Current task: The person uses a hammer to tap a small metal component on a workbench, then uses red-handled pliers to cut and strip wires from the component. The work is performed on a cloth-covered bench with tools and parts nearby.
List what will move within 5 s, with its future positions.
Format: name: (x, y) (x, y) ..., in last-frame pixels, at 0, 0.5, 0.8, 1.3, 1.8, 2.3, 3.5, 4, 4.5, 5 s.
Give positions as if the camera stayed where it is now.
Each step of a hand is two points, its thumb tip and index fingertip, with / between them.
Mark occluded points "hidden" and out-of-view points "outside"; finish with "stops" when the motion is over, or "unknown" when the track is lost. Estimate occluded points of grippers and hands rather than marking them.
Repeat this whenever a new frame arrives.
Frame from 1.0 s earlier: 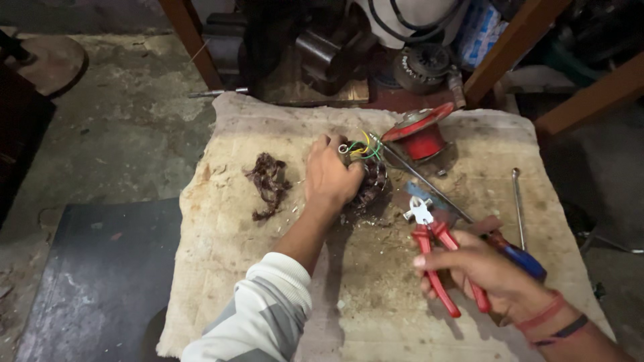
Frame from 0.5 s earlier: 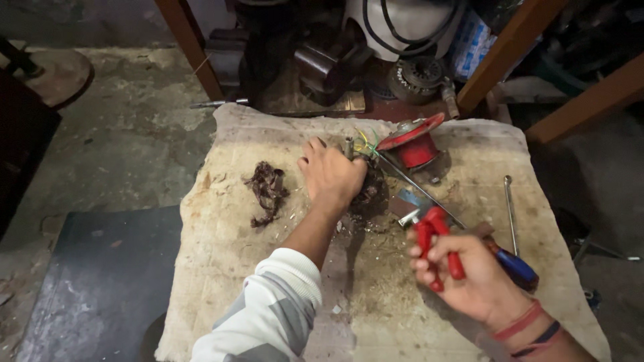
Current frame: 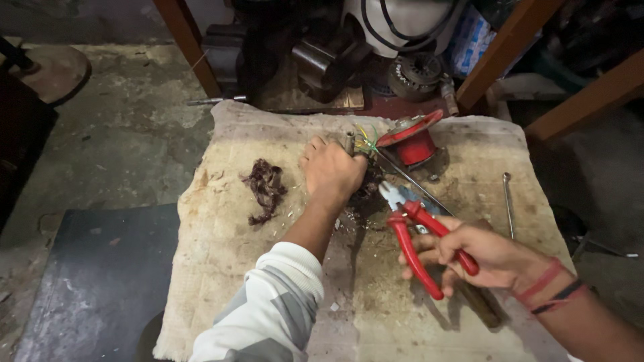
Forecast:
red-handled cutting pliers: (413, 223) (417, 208) (417, 206) (415, 216) hidden hidden (415, 193) (408, 202) (407, 206) (400, 206)
right hand: (445, 258)/(400, 223) (441, 238)/(413, 183) (448, 240)/(409, 186) (451, 253)/(419, 197) (435, 327)/(401, 269) (451, 344)/(411, 280) (431, 226)/(421, 203) (432, 230)/(417, 184) (433, 236)/(412, 186) (419, 221)/(416, 210)

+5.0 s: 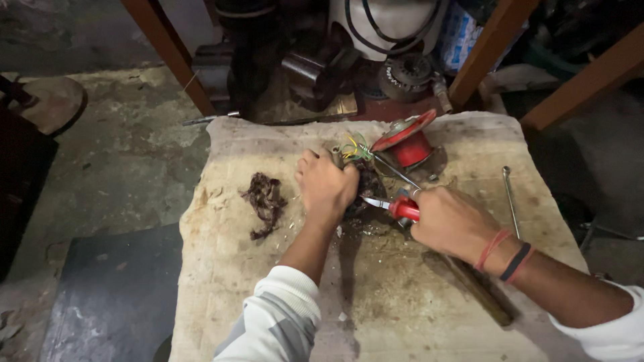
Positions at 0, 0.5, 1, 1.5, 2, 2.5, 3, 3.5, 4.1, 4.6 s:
red-handled cutting pliers: (402, 208) (405, 202) (405, 204) (410, 225) (398, 234) (415, 207) (416, 211) (401, 239) (412, 215) (403, 208)
right hand: (423, 222)/(419, 210) (439, 224)/(430, 221) (433, 216)/(430, 212) (423, 244)/(411, 206) (395, 237)/(382, 205) (416, 228)/(405, 192) (425, 236)/(413, 190) (438, 283)/(394, 233) (443, 243)/(413, 198) (416, 216)/(403, 198)

